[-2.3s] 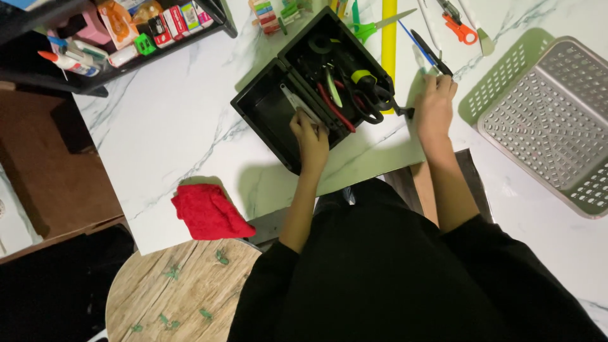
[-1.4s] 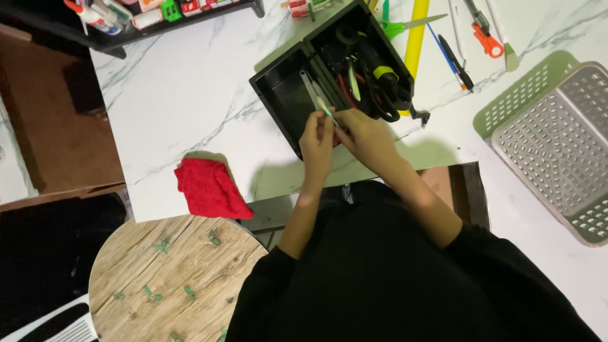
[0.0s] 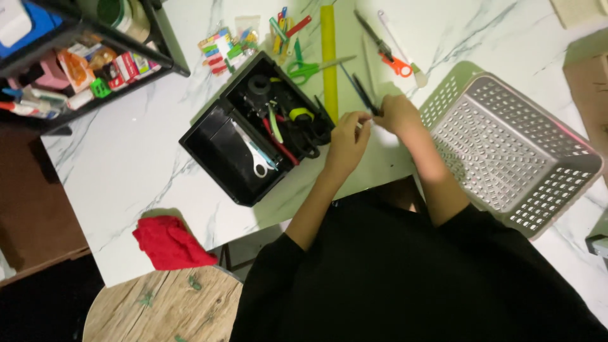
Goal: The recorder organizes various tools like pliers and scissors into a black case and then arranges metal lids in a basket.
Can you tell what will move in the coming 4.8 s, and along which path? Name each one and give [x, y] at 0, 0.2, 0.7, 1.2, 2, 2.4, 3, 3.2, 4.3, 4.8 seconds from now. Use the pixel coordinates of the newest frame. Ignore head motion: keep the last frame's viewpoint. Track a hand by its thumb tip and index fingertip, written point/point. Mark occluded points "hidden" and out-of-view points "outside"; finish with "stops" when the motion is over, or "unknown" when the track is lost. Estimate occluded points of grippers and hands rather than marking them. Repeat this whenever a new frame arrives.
black pen-shaped tool: [365, 95] [372, 96] [363, 94] [351, 115] [208, 153] hidden hidden hidden hidden hidden
white hook tool: [369, 68] [369, 68] [370, 68] [310, 103] [231, 149] [234, 147] [253, 152] stops
metal tweezers: [372, 34] [372, 34] [372, 34] [372, 34] [372, 34] [372, 34] [372, 34] [372, 34] [373, 59] [358, 65]
orange ring-handled cutter: [397, 65] [397, 65] [397, 65] [397, 65] [397, 65] [397, 65] [397, 65] [397, 65] [387, 70] [381, 53]
white-handled spatula: [401, 48] [401, 48] [401, 48] [401, 48] [401, 48] [401, 48] [401, 48] [401, 48] [394, 45] [386, 25]
left hand: [368, 124]/[368, 116] [376, 118]/[364, 102] [368, 107]/[364, 100] [347, 113]/[359, 110] [235, 161]/[220, 156] [249, 172]/[222, 155] [270, 148]/[260, 135] [341, 121]/[338, 103] [377, 88]/[379, 79] [372, 85]/[362, 76]
right hand: [376, 120]/[385, 115] [382, 123]/[392, 117] [373, 90]/[385, 90] [369, 108]/[366, 92] [253, 192]/[236, 183] [251, 188]/[238, 180] [281, 149]/[271, 137] [353, 104]/[352, 89] [399, 75]/[406, 66] [381, 60]/[397, 28]

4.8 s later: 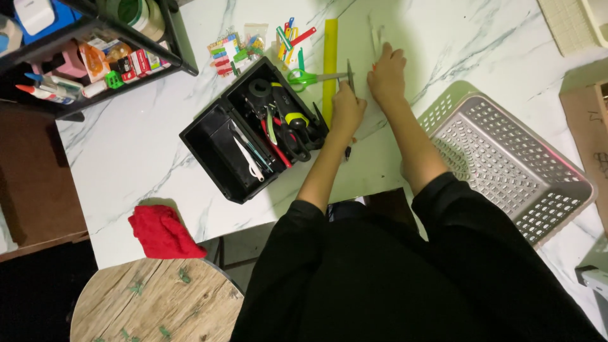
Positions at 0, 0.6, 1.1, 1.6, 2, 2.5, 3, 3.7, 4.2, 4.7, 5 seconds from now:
white hook tool: hidden [358, 73] [352, 79] [246, 105] [216, 134] [202, 145] [232, 147] [262, 152] hidden hidden hidden
metal tweezers: [351, 77] [349, 85] [355, 80] [278, 87] [255, 113] [244, 126] [271, 138] [292, 150] [263, 155] [261, 163] hidden
orange ring-handled cutter: [374, 66] [374, 113] [367, 127] [304, 158] [293, 201] [293, 201] [293, 201] [293, 201] [294, 196] [298, 190] [257, 163]
white-handled spatula: [380, 40] [373, 89] [379, 99] [309, 115] [253, 129] [225, 146] [250, 154] [277, 155] [261, 167] [254, 174] [247, 175]
left hand: [360, 98]/[350, 88] [355, 102]/[346, 86] [350, 109]/[347, 88] [261, 116]/[267, 109] [228, 143]/[236, 139] [213, 156]/[223, 146] [241, 163]/[251, 153] [268, 158]/[279, 151] [251, 162]/[260, 153] [248, 171]/[257, 162] [237, 170]/[247, 161]
right hand: [371, 74]/[388, 44] [367, 92]/[376, 82] [360, 104]/[365, 83] [283, 124]/[285, 115] [232, 126]/[233, 130] [206, 146]/[208, 142] [242, 160]/[241, 152] [290, 191]/[274, 174] [292, 197]/[275, 185] [292, 191]/[286, 187] [257, 185]/[242, 176]

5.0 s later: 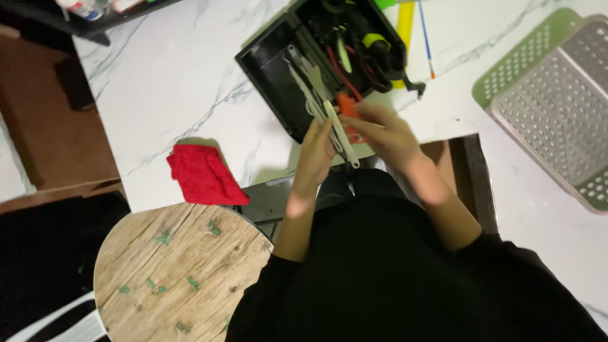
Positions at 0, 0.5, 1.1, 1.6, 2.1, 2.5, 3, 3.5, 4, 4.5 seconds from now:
white hook tool: hidden [283, 91] [284, 98] [284, 97] [286, 98] [284, 94] [284, 97] [286, 106] [288, 115] [288, 115]
orange ring-handled cutter: [348, 112] [293, 98] [294, 96] [293, 97] [295, 99] [301, 91] [301, 102] stops
white-handled spatula: [335, 125] [282, 89] [286, 86] [281, 92] stops
left hand: [326, 119]/[336, 110] [298, 101]/[278, 91] [310, 111]/[287, 102] [319, 120]/[298, 106] [319, 120]/[298, 105] [317, 110]/[293, 98] [317, 112]/[289, 93] [314, 112]/[284, 89] [351, 65]/[327, 33] [365, 49]/[355, 28]
right hand: [360, 135]/[346, 122] [311, 127]/[298, 106] [310, 125]/[299, 105] [306, 117]/[299, 106] [307, 117]/[299, 105] [313, 109]/[308, 98] [321, 116]/[314, 106] [315, 122]/[297, 103] [379, 49]/[377, 17] [396, 13]/outside

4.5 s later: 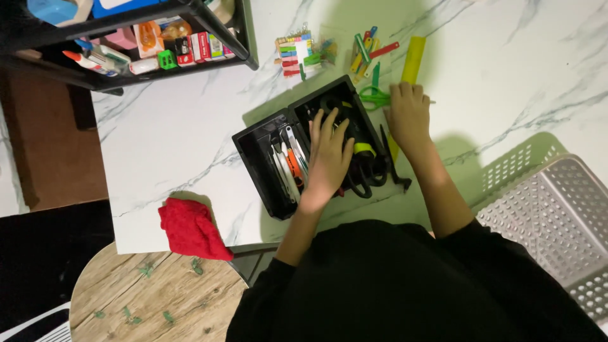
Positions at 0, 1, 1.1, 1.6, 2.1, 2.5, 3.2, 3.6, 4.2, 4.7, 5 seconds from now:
green-handled scissors: [382, 98] [293, 153] [279, 177] [279, 184] [279, 190] stops
blue paintbrush: [412, 132] [412, 132] [412, 132] [412, 132] [412, 132] [412, 132] [414, 120] [416, 123] [360, 152] [294, 200] [292, 200]
thin black pointed tool: [388, 148] [388, 148] [388, 148] [388, 148] [388, 148] [388, 148] [427, 119] [432, 120] [389, 126] [258, 171] [251, 169]
left hand: [352, 140]/[346, 121] [290, 164]/[285, 147] [274, 184]/[268, 169] [281, 206]/[260, 183] [319, 181]/[310, 153] [401, 162]/[405, 146] [410, 157]/[414, 145] [408, 159]/[413, 147] [353, 137]/[379, 150] [273, 171]/[283, 175] [269, 173]/[251, 164]
right hand: [385, 109]/[392, 91] [293, 156]/[285, 146] [280, 188]/[264, 173] [266, 189]/[260, 183] [322, 167]/[315, 151] [405, 157]/[407, 148] [416, 140]/[428, 137] [428, 136]/[435, 136] [375, 155]/[377, 139] [303, 202]/[274, 196] [287, 205]/[275, 189]

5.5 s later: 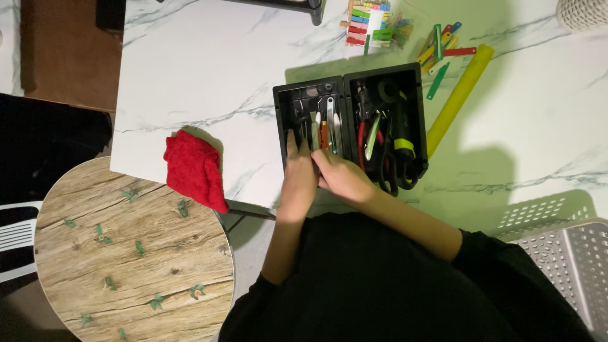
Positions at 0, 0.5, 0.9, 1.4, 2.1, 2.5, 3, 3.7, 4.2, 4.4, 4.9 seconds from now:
black tool case: [351, 125] [351, 125] [351, 125] [351, 125] [344, 128] [351, 131] [355, 144] [479, 196] [597, 162] outside outside
thin black pointed tool: [304, 133] [307, 137] [304, 139] [307, 138] [302, 146] hidden hidden hidden hidden hidden hidden
left hand: [304, 160]/[303, 136] [302, 182]/[306, 158] [303, 182]/[307, 169] [301, 177]/[306, 157] [297, 161]/[295, 138] [293, 163]/[303, 146] [295, 172]/[309, 164] [407, 187]/[427, 194] [525, 148]/[553, 153] [537, 121]/[563, 126] outside
right hand: [317, 177]/[317, 160] [316, 202]/[318, 168] [305, 206]/[307, 165] [304, 190]/[308, 172] [385, 146]/[389, 137] [408, 144]/[414, 135] [416, 163]/[424, 156] [534, 254]/[541, 249] outside outside outside

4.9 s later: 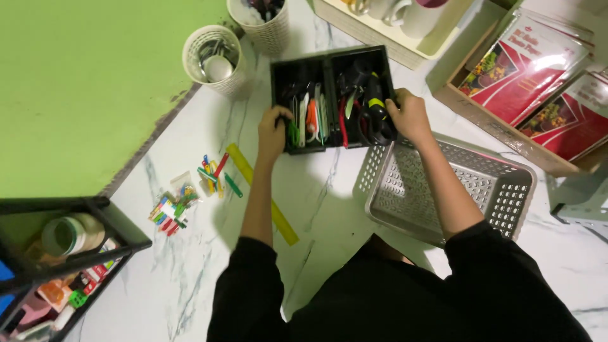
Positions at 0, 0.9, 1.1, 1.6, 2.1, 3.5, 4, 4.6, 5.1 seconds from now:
black tool case: [333, 100] [355, 79] [376, 61] stops
gray perforated basket: [450, 192] [450, 192] [450, 192] [450, 203] [392, 210] [309, 201] stops
yellow ruler: [263, 195] [263, 195] [263, 195] [263, 195] [275, 197] [225, 202] stops
pack of colorful clothespins: [168, 215] [168, 215] [168, 215] [168, 215] [168, 215] [187, 219] [189, 214] [181, 218] [177, 208]
small clear bag of clips: [185, 189] [185, 189] [185, 189] [185, 189] [185, 189] [201, 198] [196, 199] [176, 210] [181, 200]
left hand: [279, 122]/[287, 116] [304, 62]/[314, 60] [313, 55]/[320, 50] [383, 222]/[375, 204] [314, 240]/[302, 221] [198, 225]/[176, 233] [209, 210]/[185, 218] [189, 212]/[193, 212] [185, 202]/[178, 208]
right hand: [387, 101]/[392, 96] [385, 120]/[399, 105] [393, 133]/[401, 109] [410, 171]/[404, 147] [331, 212]/[320, 189] [205, 197]/[205, 187] [197, 186]/[196, 183] [180, 205]/[171, 195] [241, 200]/[209, 168]

